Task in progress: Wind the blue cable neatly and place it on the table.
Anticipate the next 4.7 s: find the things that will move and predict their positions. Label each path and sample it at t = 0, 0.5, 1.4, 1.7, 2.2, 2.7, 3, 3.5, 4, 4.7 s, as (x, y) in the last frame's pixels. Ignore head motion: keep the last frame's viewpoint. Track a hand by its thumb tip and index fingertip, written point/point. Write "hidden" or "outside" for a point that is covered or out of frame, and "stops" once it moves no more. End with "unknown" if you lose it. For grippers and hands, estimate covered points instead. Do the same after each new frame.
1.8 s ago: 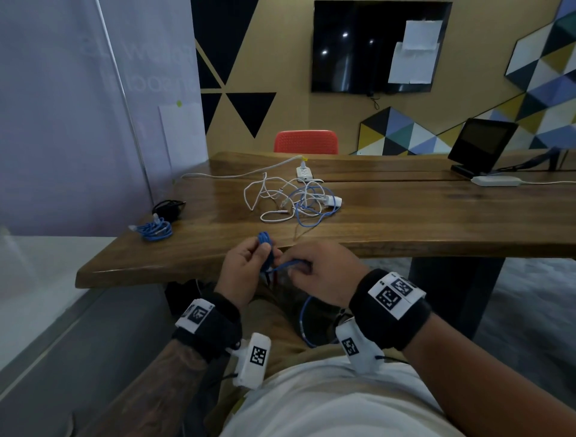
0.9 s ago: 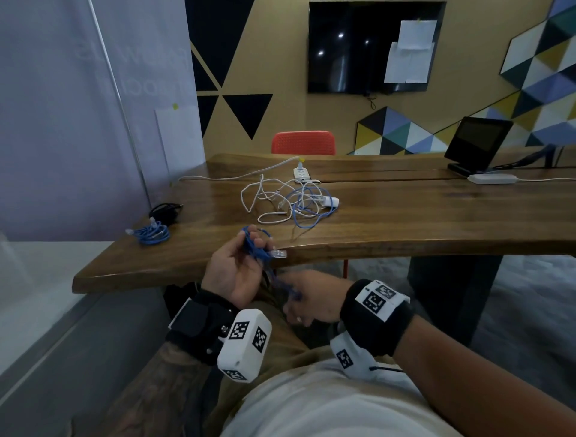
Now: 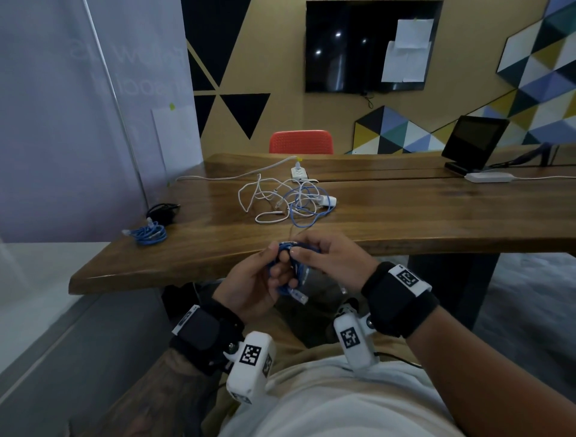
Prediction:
left hand: (276, 243)/(288, 258) (279, 251)/(284, 270) (270, 241)/(278, 244) (275, 242)/(283, 250) (275, 240)/(283, 243) (272, 231)/(288, 244) (282, 243)/(292, 242) (281, 250)/(294, 254) (284, 249)/(298, 259) (280, 244)/(292, 246)
right hand: (290, 249)/(288, 249) (288, 263)/(288, 262) (295, 250)/(293, 249) (306, 237)/(305, 238) (287, 246)/(283, 237) (282, 251)/(286, 239) (296, 239)/(292, 237) (291, 242)/(278, 239) (311, 222)/(304, 221) (316, 238)/(309, 233)

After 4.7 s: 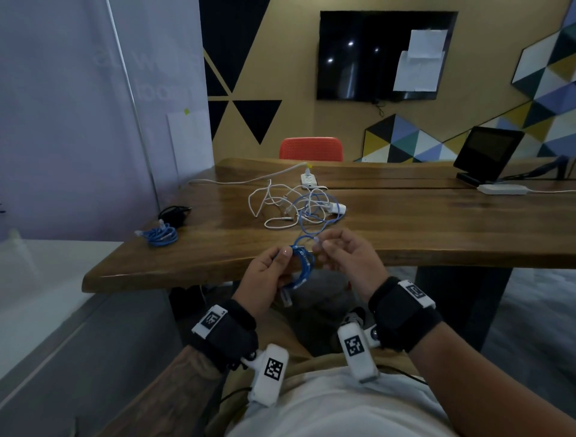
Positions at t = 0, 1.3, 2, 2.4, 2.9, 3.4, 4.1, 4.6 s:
blue ethernet cable: (299, 265) (289, 262) (290, 273) (283, 262) (276, 257) (274, 256) (273, 250) (237, 212)
left hand: (290, 251)/(302, 253) (276, 243)/(289, 247) (293, 256)/(300, 258) (282, 248)/(283, 245) (280, 239)/(281, 237) (269, 236)/(276, 234) (258, 226)/(274, 233) (217, 202)/(226, 208)
right hand: (325, 246)/(319, 241) (306, 267)/(305, 261) (297, 250)/(293, 262) (299, 260)/(295, 261) (295, 248)/(293, 266) (292, 261)/(311, 277) (283, 244)/(276, 240) (240, 214)/(238, 217)

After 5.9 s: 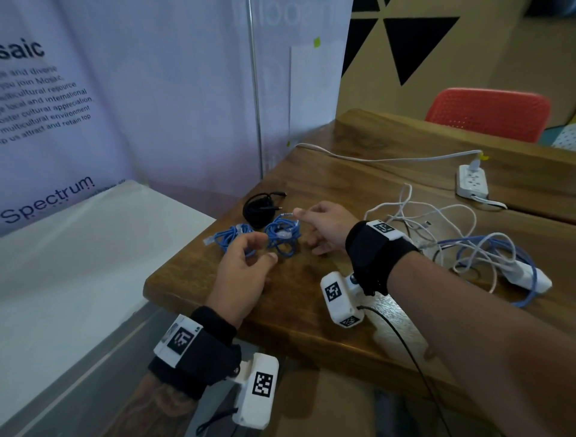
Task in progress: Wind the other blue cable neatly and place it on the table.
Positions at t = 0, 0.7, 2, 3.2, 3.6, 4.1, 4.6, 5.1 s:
blue ethernet cable: (491, 259) (491, 259) outside outside outside outside outside outside
white charger with cable: (447, 236) (447, 236) (462, 251) (478, 344) stops
left hand: (271, 250)/(269, 233) (409, 218)/(406, 219) (464, 237)/(455, 247) (569, 390)/(537, 365) outside outside outside (386, 365)/(404, 384)
right hand: (294, 208)/(304, 215) (437, 182)/(444, 195) outside outside outside outside outside/(442, 434) outside

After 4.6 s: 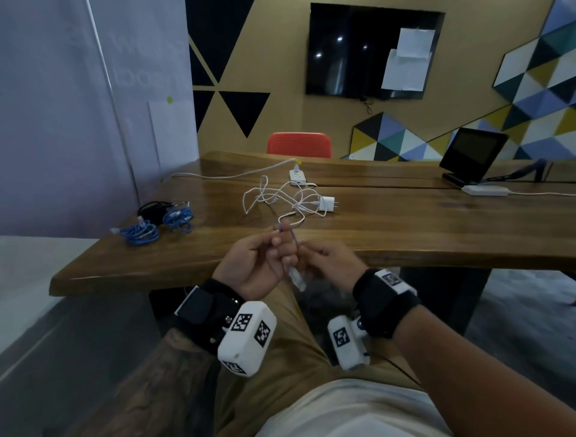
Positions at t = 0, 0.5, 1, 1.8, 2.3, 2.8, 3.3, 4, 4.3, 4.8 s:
blue ethernet cable: (293, 252) (274, 262) (297, 243) (300, 260) (295, 250) (250, 244) (263, 248) (310, 260) (285, 252) (272, 252)
left hand: (281, 235)/(290, 227) (262, 242)/(269, 239) (287, 243)/(301, 241) (295, 254)/(309, 259) (281, 230)/(287, 232) (227, 216)/(233, 212) (244, 224)/(253, 220) (307, 246)/(320, 264) (271, 226)/(278, 222) (254, 230)/(260, 229)
right hand: (300, 248)/(291, 252) (285, 282)/(288, 289) (313, 239)/(301, 236) (306, 245)/(294, 234) (308, 242)/(298, 267) (296, 287)/(298, 291) (298, 306)/(293, 309) (322, 235)/(321, 237) (298, 275)/(281, 270) (281, 315)/(288, 326)

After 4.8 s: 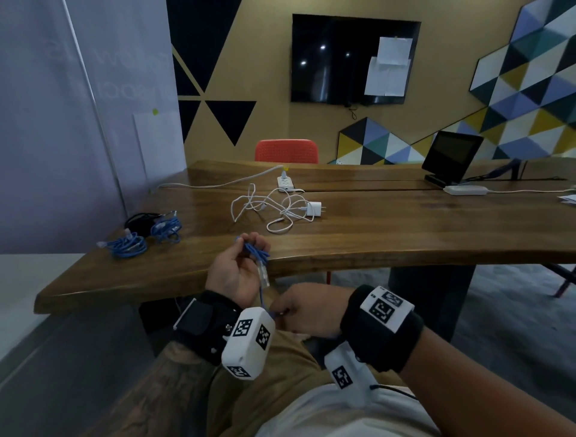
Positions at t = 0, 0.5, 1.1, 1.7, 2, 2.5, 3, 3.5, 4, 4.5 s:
blue ethernet cable: (258, 258) (292, 271) (270, 258) (277, 266) (279, 271) (277, 262) (286, 256) (288, 256) (279, 259) (280, 267)
left hand: (241, 237)/(247, 236) (293, 255)/(301, 274) (252, 239)/(258, 247) (277, 253)/(284, 263) (285, 252)/(290, 273) (268, 233)/(268, 258) (278, 237)/(286, 258) (274, 234)/(282, 248) (281, 242)/(274, 240) (276, 246)/(276, 252)
right hand: (270, 319)/(278, 330) (302, 248)/(299, 246) (288, 293)/(278, 278) (299, 269)/(292, 266) (298, 253)/(291, 253) (285, 248)/(271, 243) (297, 262)/(286, 244) (284, 278)/(284, 241) (291, 253)/(291, 249) (319, 225)/(321, 230)

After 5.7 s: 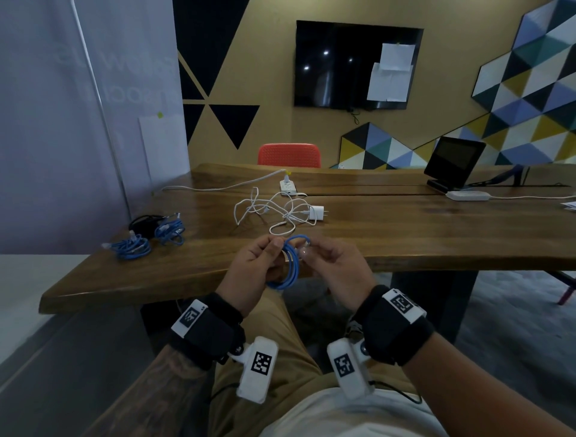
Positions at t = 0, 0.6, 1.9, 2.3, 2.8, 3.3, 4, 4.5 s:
blue ethernet cable: (285, 264) (286, 268) (289, 266) (294, 265) (272, 261) (249, 262) (183, 248) (164, 252)
left hand: (281, 239)/(297, 244) (282, 243)/(296, 247) (284, 240)/(297, 246) (286, 247)/(297, 249) (262, 239)/(273, 241) (241, 235)/(255, 246) (168, 242)/(173, 236) (154, 251)/(149, 250)
right hand: (302, 250)/(292, 243) (300, 258)/(287, 263) (297, 252)/(289, 261) (287, 283)/(284, 274) (283, 260)/(294, 280) (281, 258)/(292, 279) (202, 240)/(200, 245) (170, 239)/(177, 251)

